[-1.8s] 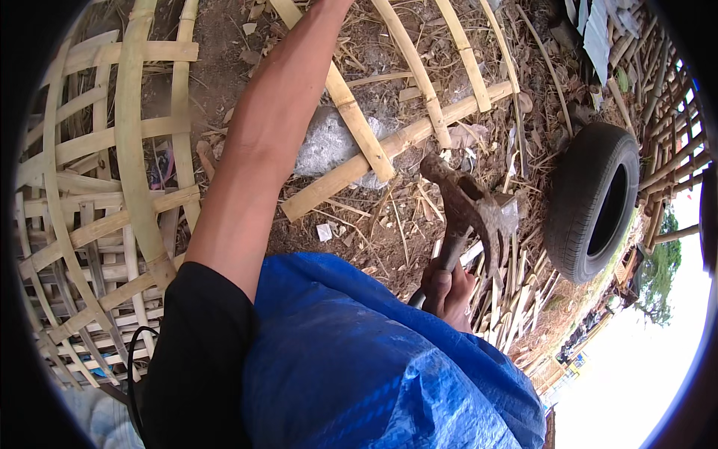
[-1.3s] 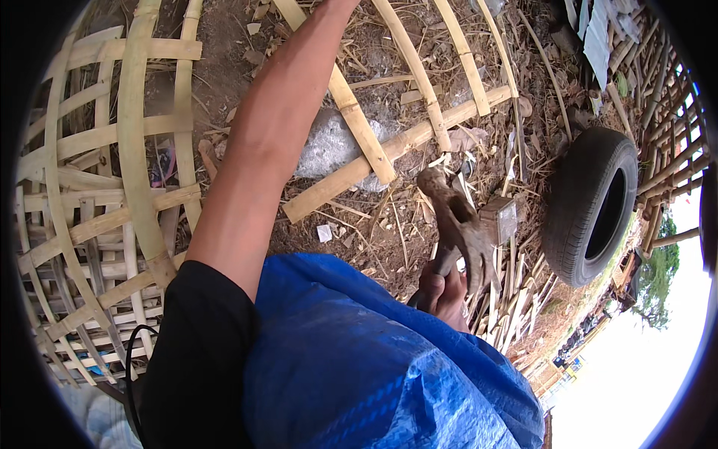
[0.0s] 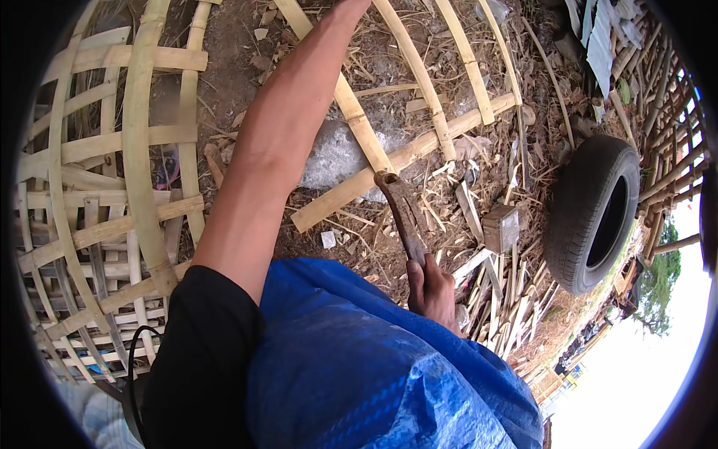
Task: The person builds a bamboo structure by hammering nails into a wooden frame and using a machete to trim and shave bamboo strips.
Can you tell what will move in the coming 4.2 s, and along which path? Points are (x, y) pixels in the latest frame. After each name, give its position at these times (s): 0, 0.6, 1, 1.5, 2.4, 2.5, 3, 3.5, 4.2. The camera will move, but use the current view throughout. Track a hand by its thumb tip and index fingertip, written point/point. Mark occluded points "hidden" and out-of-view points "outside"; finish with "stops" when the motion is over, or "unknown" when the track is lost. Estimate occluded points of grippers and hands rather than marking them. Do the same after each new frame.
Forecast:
rusty claw hammer: (405, 224) (428, 229) (429, 210) (428, 208) (424, 217) (443, 207) (430, 214) (427, 207) (434, 231)
ladder-like bamboo frame: (411, 67) (410, 70) (410, 72) (396, 65) (414, 67) (397, 58) (406, 65) (407, 68) (473, 63)
right hand: (410, 266)/(413, 256) (417, 269)/(426, 269) (439, 249)/(447, 266) (438, 251)/(449, 264) (431, 257)/(437, 266) (445, 256)/(441, 269) (432, 259)/(429, 276) (429, 247)/(426, 261) (427, 253)/(414, 274)

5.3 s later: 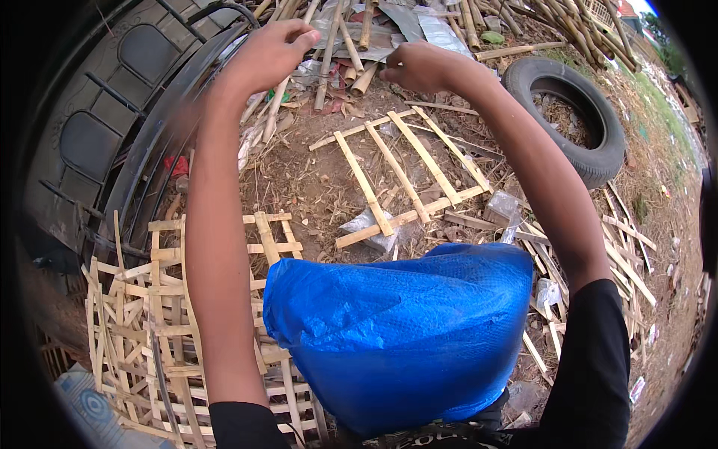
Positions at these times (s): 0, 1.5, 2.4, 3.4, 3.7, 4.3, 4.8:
ladder-like bamboo frame: (406, 171) (405, 156) (391, 152) (395, 149) (396, 151) (397, 148) (396, 145)
grey stone block: (376, 230) (376, 230) (364, 201) (370, 198) (373, 200) (375, 197) (394, 229)
left hand: (319, 35)/(310, 34) (366, 207)/(356, 199) (365, 207)/(342, 199) (370, 194)/(348, 192) (374, 199)/(352, 195) (370, 200)/(351, 186) (372, 187)/(354, 182)
right hand: (382, 74)/(395, 72) (409, 217)/(408, 201) (381, 211)/(397, 183) (381, 198)/(402, 174) (382, 201)/(404, 177) (380, 195)/(403, 174) (385, 184)/(406, 164)

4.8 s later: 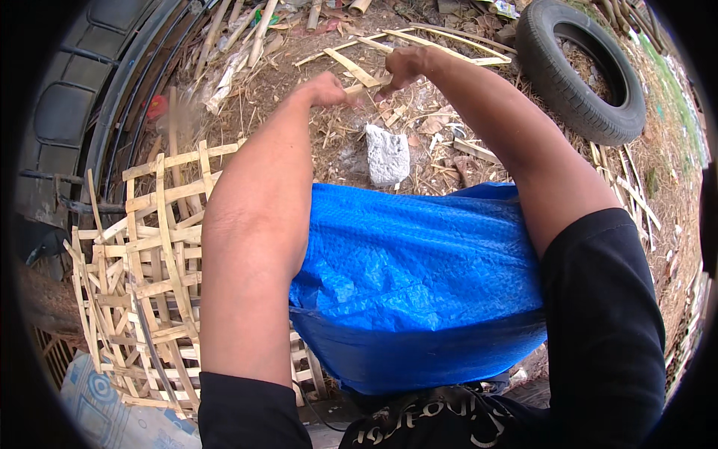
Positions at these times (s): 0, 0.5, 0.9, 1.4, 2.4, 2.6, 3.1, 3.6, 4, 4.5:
rusty claw hammer: hidden hidden hidden hidden (469, 187) (469, 187) (469, 187) (470, 175) (455, 165) (499, 183)
ladder-like bamboo frame: (393, 54) (395, 43) (387, 12) outside (350, 26) (361, 40) (390, 78) (382, 90) (374, 87) (397, 61)
left hand: (362, 106)/(339, 101) (360, 78)/(343, 66) (340, 36)/(343, 22) (277, 7)/outside (272, 118)/(280, 102) (294, 130)/(304, 114) (334, 155)/(341, 146) (344, 172)/(358, 181) (339, 173)/(353, 183) (328, 167)/(342, 178)
right hand: (378, 103)/(402, 81) (374, 71)/(397, 56) (373, 25)/outside outside (478, 222)/(485, 219) (474, 218)/(479, 218) (471, 209)/(478, 207) (475, 211)/(481, 205) (470, 200)/(476, 193) (488, 211)/(492, 201)

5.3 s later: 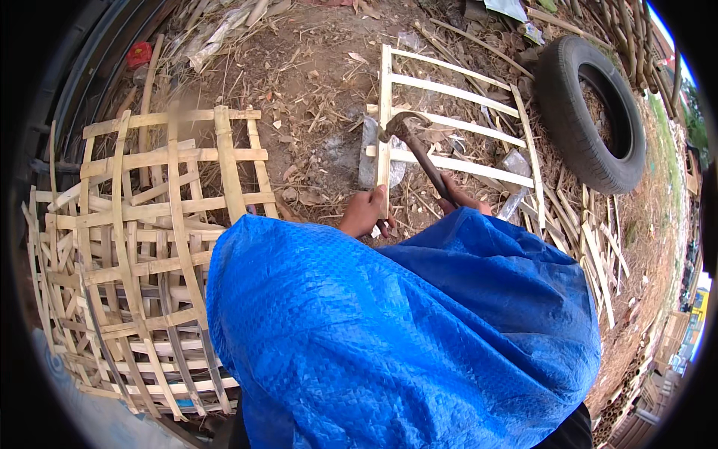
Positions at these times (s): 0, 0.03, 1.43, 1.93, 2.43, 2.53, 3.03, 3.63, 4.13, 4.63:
rusty claw hammer: (422, 157) (416, 166) (423, 162) (427, 202) hidden hidden hidden (460, 266) stops
ladder-like bamboo frame: (454, 126) (454, 125) (455, 124) (454, 122) (453, 97) (468, 91) (458, 67) (432, 113) (380, 79) (425, 106)
left hand: (384, 184)/(389, 211) (383, 185)/(388, 212) (382, 184)/(379, 210) (381, 187)/(385, 208) (361, 140)/(364, 150) (362, 129)/(365, 140) (301, 91)/(305, 115) (240, 154)/(265, 139) (250, 65)/(226, 53) (391, 87)/(354, 64)
right hand: (439, 201)/(441, 179) (438, 204)/(440, 181) (445, 204)/(444, 173) (459, 229)/(462, 209) (466, 251)/(468, 243) (475, 251)/(477, 246) (449, 216)/(461, 213) (521, 318)/(519, 317) (509, 332)/(513, 330) (480, 272)/(476, 275)

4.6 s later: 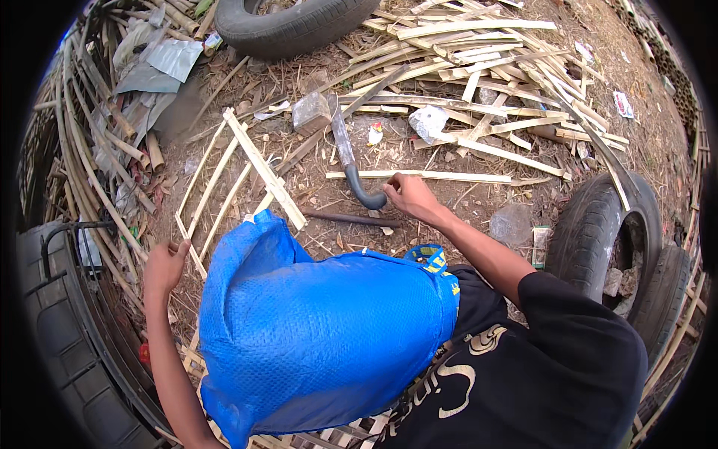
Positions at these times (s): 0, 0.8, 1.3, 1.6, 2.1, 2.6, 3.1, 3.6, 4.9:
ladder-like bamboo frame: (230, 189) (221, 221) stops
machete with dark handle: (347, 157) (424, 179) (327, 157) (296, 178) (284, 173) (271, 154) (260, 156) (145, 200) (141, 216)
flat bamboo strip: (503, 154) (503, 154) (503, 154) (503, 154) (503, 154) (440, 50) outside (282, 40) (140, 242)
left hand: (187, 244)/(174, 257) (206, 255)/(204, 246) (271, 213)/(264, 159) (286, 201)/(286, 164) (262, 177)/(264, 152) (251, 165)/(251, 144) (236, 160)/(239, 144) (118, 215)/(101, 211) (118, 213)/(97, 205)
right hand: (380, 189)/(391, 188) (402, 225)/(430, 233) (282, 169)/(299, 208) (280, 179)/(295, 210) (449, 131)/(449, 126) outside outside (447, 47)/(439, 42) (114, 263)/(107, 241)

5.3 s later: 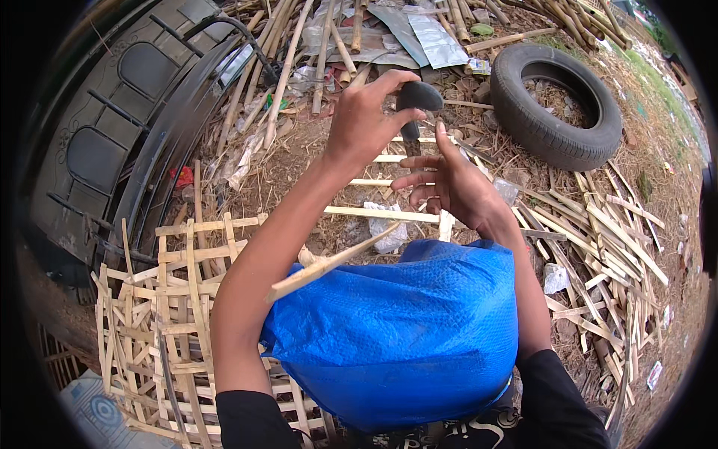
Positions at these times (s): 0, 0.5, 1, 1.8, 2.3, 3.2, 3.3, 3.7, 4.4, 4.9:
machete with dark handle: (412, 129) (422, 166) (438, 160) (482, 166) (493, 181) (509, 203) (511, 205) (515, 212) (392, 231) (437, 198)
flat bamboo strip: (334, 260) (334, 260) (334, 260) (334, 260) (294, 251) (314, 186) (312, 182) (302, 177) (305, 176) (329, 162)
left hand: (420, 117)/(415, 81) (432, 145)/(436, 117) (433, 145)/(440, 126) (238, 152)/(332, 187) (199, 199)/(222, 240) (241, 92)/(225, 134) (240, 88)/(223, 131) (249, 95)/(239, 135) (246, 92)/(243, 125) (213, 102)/(206, 139)
right hand: (441, 128)/(408, 170) (452, 123)/(420, 151) (460, 132)/(430, 155) (504, 142)/(473, 151) (558, 152)/(530, 157) (525, 301)/(520, 309) (528, 301)/(526, 310) (518, 268)/(522, 283) (442, 292)/(443, 302) (460, 279)/(463, 286)

